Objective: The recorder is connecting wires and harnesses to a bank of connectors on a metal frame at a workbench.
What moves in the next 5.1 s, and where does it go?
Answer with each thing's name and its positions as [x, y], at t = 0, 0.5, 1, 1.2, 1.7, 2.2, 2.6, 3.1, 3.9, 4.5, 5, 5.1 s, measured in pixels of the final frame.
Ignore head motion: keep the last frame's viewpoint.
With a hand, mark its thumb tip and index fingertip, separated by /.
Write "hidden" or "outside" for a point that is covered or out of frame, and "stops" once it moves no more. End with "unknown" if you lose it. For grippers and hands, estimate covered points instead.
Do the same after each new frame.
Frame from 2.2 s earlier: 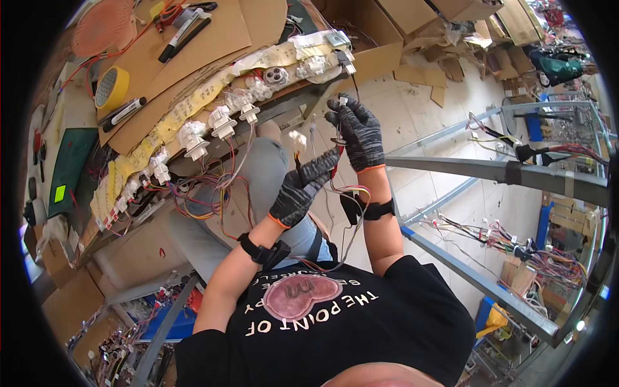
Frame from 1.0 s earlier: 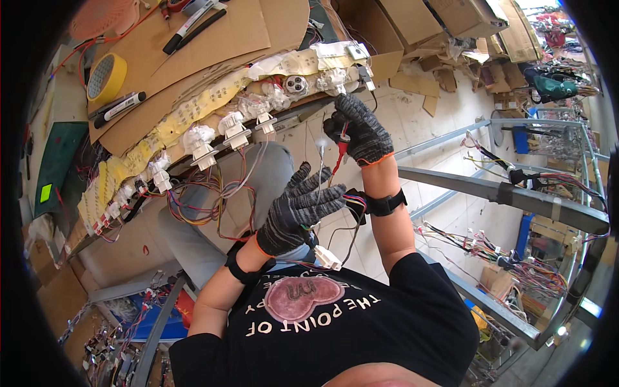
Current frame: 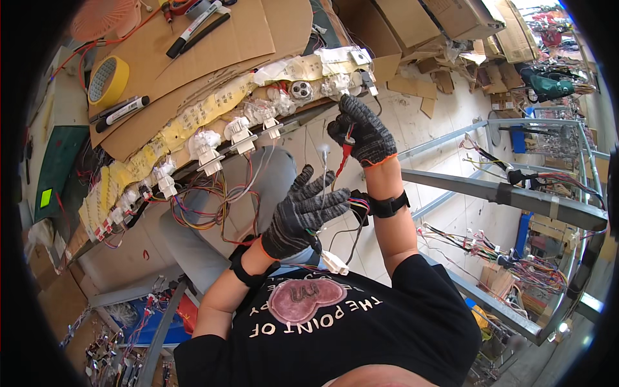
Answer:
multicolored wire harness with white connectors: [218, 201] [219, 204] [218, 204] [218, 203] [217, 204] [216, 202] [215, 202] [215, 207] [212, 217] [212, 203] stops
left hand: [327, 214]/[347, 206] [337, 206]/[362, 188] [331, 197]/[356, 182] [333, 194]/[354, 179] [331, 193]/[354, 177] [330, 190]/[351, 173] [328, 191]/[347, 174] [323, 202]/[320, 181] [299, 170]/[310, 183] [310, 178]/[308, 155] [314, 165]/[325, 167] [313, 164]/[325, 168]
right hand: [343, 120]/[341, 110] [338, 110]/[346, 109] [340, 105]/[333, 104] [340, 103]/[329, 102] [336, 111]/[327, 101] [336, 124]/[337, 99] [339, 105]/[339, 99] [339, 96]/[339, 90] [311, 143]/[298, 142] [307, 128]/[299, 126] [318, 84]/[313, 73] [313, 83]/[308, 72]

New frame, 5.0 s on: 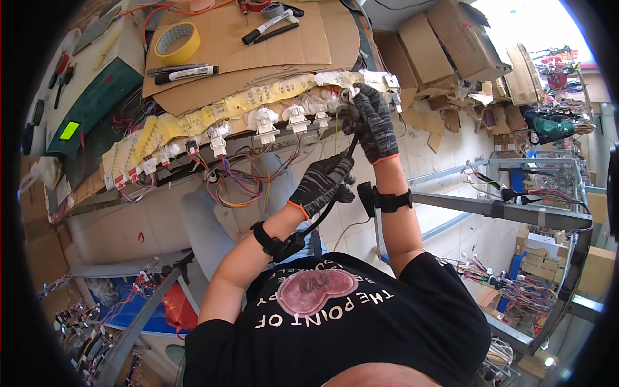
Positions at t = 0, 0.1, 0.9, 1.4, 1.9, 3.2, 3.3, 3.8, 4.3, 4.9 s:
multicolored wire harness with white connectors: [248, 182] [247, 182] [249, 175] [249, 182] [247, 170] stops
left hand: [346, 160]/[352, 165] [344, 159]/[352, 167] [361, 171]/[365, 164] [305, 192]/[305, 169] [175, 155]/[175, 144] [192, 164]/[187, 170] [193, 176]/[185, 176] [159, 188]/[159, 182] [160, 171]/[165, 164] [159, 168]/[164, 162]
right hand: [359, 96]/[357, 88] [356, 95]/[353, 85] [364, 114]/[360, 80] [365, 91]/[365, 70] [369, 83]/[364, 62] [356, 108]/[364, 65] [358, 111]/[367, 66] [353, 109]/[359, 64] stops

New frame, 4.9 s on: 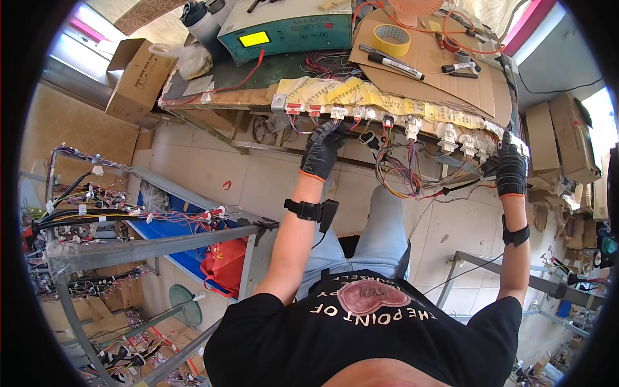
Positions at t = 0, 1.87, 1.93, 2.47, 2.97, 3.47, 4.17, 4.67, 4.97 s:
left hand: [328, 124]/[335, 122] [330, 123]/[330, 114] [332, 125]/[333, 117] [338, 131]/[341, 118] [328, 132]/[330, 122] [354, 164]/[363, 156] [333, 172]/[340, 168] [323, 140]/[322, 133] [321, 130]/[328, 123]
right hand: [493, 163]/[508, 128] [494, 162]/[510, 128] [494, 162]/[510, 128] [496, 162]/[504, 139] [501, 172]/[520, 166] [482, 169]/[486, 164] [489, 159]/[497, 154] stops

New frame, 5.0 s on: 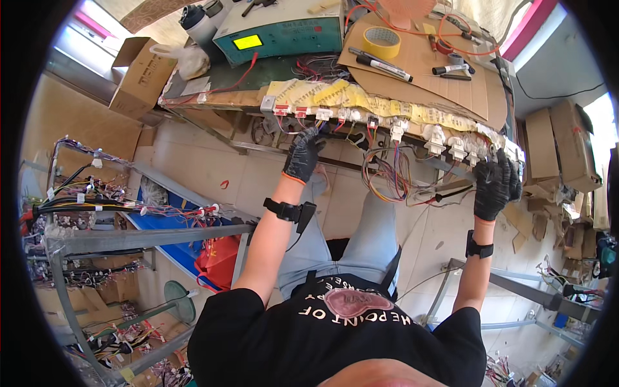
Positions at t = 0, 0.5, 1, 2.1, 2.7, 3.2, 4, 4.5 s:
left hand: [310, 133]/[317, 126] [315, 129]/[323, 122] [322, 132]/[325, 121] [318, 126]/[319, 117] [299, 127]/[302, 121] [301, 124]/[300, 118] [300, 125]/[298, 121] [299, 126]/[299, 123]

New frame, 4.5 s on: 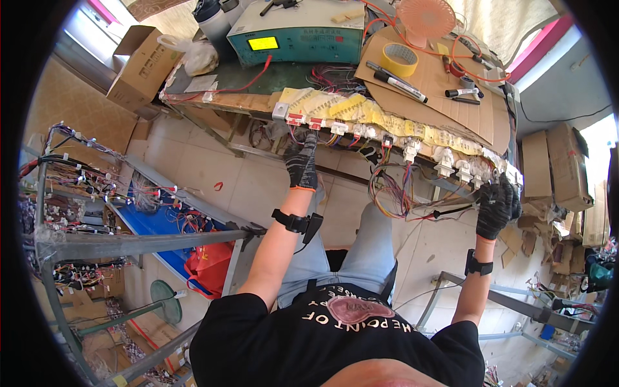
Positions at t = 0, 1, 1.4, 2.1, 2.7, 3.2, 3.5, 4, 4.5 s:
left hand: [310, 134]/[310, 132] [316, 132]/[314, 121] [316, 132]/[313, 121] [319, 134]/[317, 121] [333, 153]/[319, 141] [340, 141]/[338, 146] [340, 139]/[339, 147] [339, 137]/[339, 143] [335, 136]/[338, 144]

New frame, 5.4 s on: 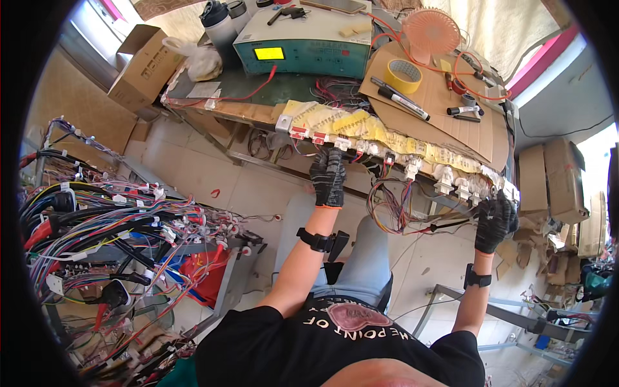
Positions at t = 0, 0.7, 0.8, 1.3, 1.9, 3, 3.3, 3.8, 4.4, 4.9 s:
multicolored wire harness with white connectors: [396, 206] [394, 206] [393, 205] [394, 206] [393, 206] [393, 205] [394, 205] [390, 202] [387, 197] [385, 197]
left hand: [334, 149]/[337, 157] [315, 147]/[317, 144] [314, 146]/[317, 143] [314, 145]/[317, 145] [313, 145]/[314, 142] [314, 145]/[315, 137] [315, 147]/[315, 140] [313, 147]/[322, 145] [321, 158]/[323, 153] [321, 158]/[324, 155]
right hand: [489, 205]/[498, 193] [486, 205]/[498, 193] [486, 205]/[498, 193] [487, 204]/[498, 193] [487, 204]/[499, 192] [487, 203]/[497, 194] [485, 206]/[493, 197] [398, 219]/[402, 207] [343, 171]/[342, 167] [336, 168]/[337, 167]

